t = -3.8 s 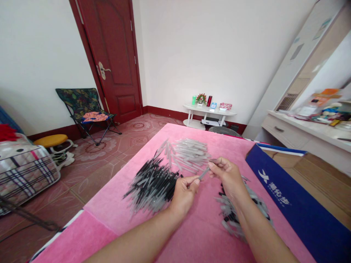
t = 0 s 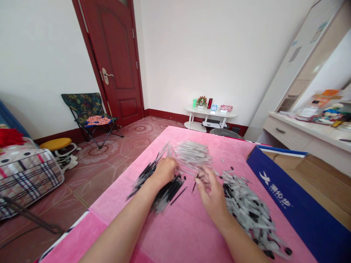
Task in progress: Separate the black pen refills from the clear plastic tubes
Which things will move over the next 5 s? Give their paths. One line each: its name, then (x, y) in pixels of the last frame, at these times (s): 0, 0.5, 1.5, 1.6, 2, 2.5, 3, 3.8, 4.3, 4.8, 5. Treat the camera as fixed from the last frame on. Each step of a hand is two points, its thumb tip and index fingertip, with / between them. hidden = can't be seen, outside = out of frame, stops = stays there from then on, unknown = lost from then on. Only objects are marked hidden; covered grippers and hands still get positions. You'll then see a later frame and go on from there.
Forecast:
clear plastic pen tube: hidden (195, 168) (199, 173) (200, 174) (200, 177) (206, 179) (205, 179) (204, 180) stops
black pen refill: (195, 183) (232, 159) hidden hidden hidden hidden hidden hidden hidden hidden hidden
right hand: (200, 180)/(200, 167) (239, 159)/(241, 155) (226, 176)/(223, 176) (227, 181)/(223, 180) (225, 185)/(224, 186) (221, 174)/(218, 173) (222, 176)/(217, 176) (221, 177)/(217, 177) (221, 175)/(223, 176) (218, 170)/(221, 174) (219, 170)/(217, 172)

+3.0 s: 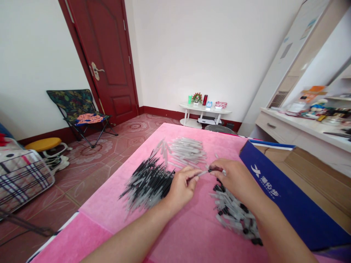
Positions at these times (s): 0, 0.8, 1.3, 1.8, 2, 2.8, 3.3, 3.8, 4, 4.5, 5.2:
right hand: (214, 171)/(210, 170) (214, 172)/(210, 172) (214, 170)/(216, 170) (211, 164)/(213, 169) (211, 164)/(210, 167) (208, 169)/(207, 165) (206, 171)/(205, 168) (206, 168)/(209, 176) (205, 170)/(206, 173) (206, 168)/(211, 178) (206, 169)/(210, 177)

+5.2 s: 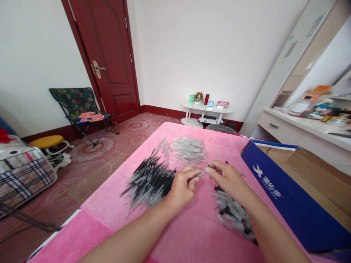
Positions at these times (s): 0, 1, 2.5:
clear plastic pen tube: (198, 175) (196, 173) (183, 166)
small black pen end plug: hidden (202, 166) (171, 151)
clear pen cap: hidden (222, 169) (210, 167)
left hand: (198, 179)/(206, 173) (198, 176)/(200, 168) (181, 157)/(182, 156)
right hand: (208, 169)/(211, 177) (223, 172)/(219, 169) (209, 168)/(209, 167)

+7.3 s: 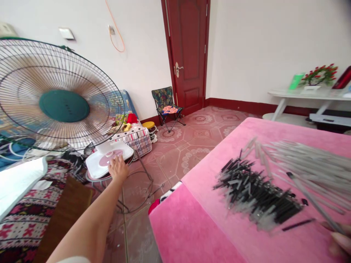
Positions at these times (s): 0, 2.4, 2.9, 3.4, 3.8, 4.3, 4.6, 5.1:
clear plastic pen tube: hidden hidden (329, 197) outside (327, 167) (311, 173) (350, 196) (350, 210)
black pen refill: (299, 224) (299, 224) (299, 224) (299, 224) (299, 224) outside hidden outside

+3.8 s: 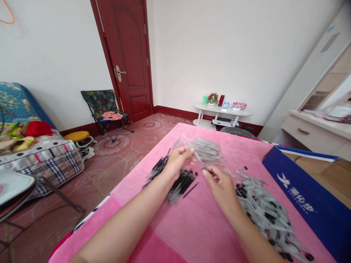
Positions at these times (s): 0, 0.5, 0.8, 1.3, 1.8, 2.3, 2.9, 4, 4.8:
clear plastic pen tube: (193, 150) (189, 156) (200, 163) (200, 170) (204, 169) (204, 171) (202, 168) stops
black pen refill: (190, 190) (223, 171) (249, 157) (231, 163) hidden hidden hidden hidden hidden
small black pen end plug: hidden hidden hidden hidden hidden (228, 180) (226, 166) (221, 170) (220, 172)
left hand: (196, 151)/(196, 154) (191, 153)/(191, 152) (199, 160)/(198, 158) (206, 169)/(205, 167) (203, 170)/(204, 166) (205, 171)/(205, 169) stops
right hand: (204, 173)/(200, 172) (206, 183)/(202, 182) (252, 158)/(252, 154) (235, 164)/(237, 161) (236, 169)/(232, 165) (232, 184)/(230, 183) (228, 167)/(224, 163) (223, 171)/(222, 169) (222, 168)/(223, 179)

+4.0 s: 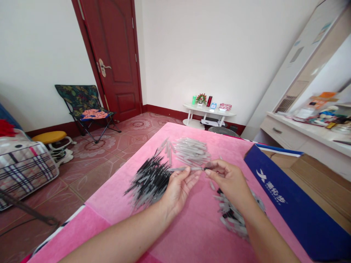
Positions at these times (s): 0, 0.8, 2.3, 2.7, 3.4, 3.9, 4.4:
clear plastic pen tube: (188, 169) (187, 170) (186, 171) (186, 170) (194, 176) (204, 175) (202, 174)
small black pen end plug: (205, 169) (204, 171) hidden hidden (194, 194) hidden hidden
clear pen cap: hidden hidden hidden hidden (212, 170) (219, 164) (222, 165)
left hand: (191, 169)/(189, 170) (192, 171)/(191, 170) (192, 171)/(190, 171) (191, 171)/(191, 171) (194, 172)/(201, 176) (200, 179)/(207, 186) (199, 178)/(205, 184)
right hand: (207, 171)/(206, 168) (206, 168)/(207, 179) (204, 172)/(206, 179) (204, 170)/(207, 182) (211, 181)/(209, 176) (222, 161)/(223, 161) (223, 163)/(222, 161)

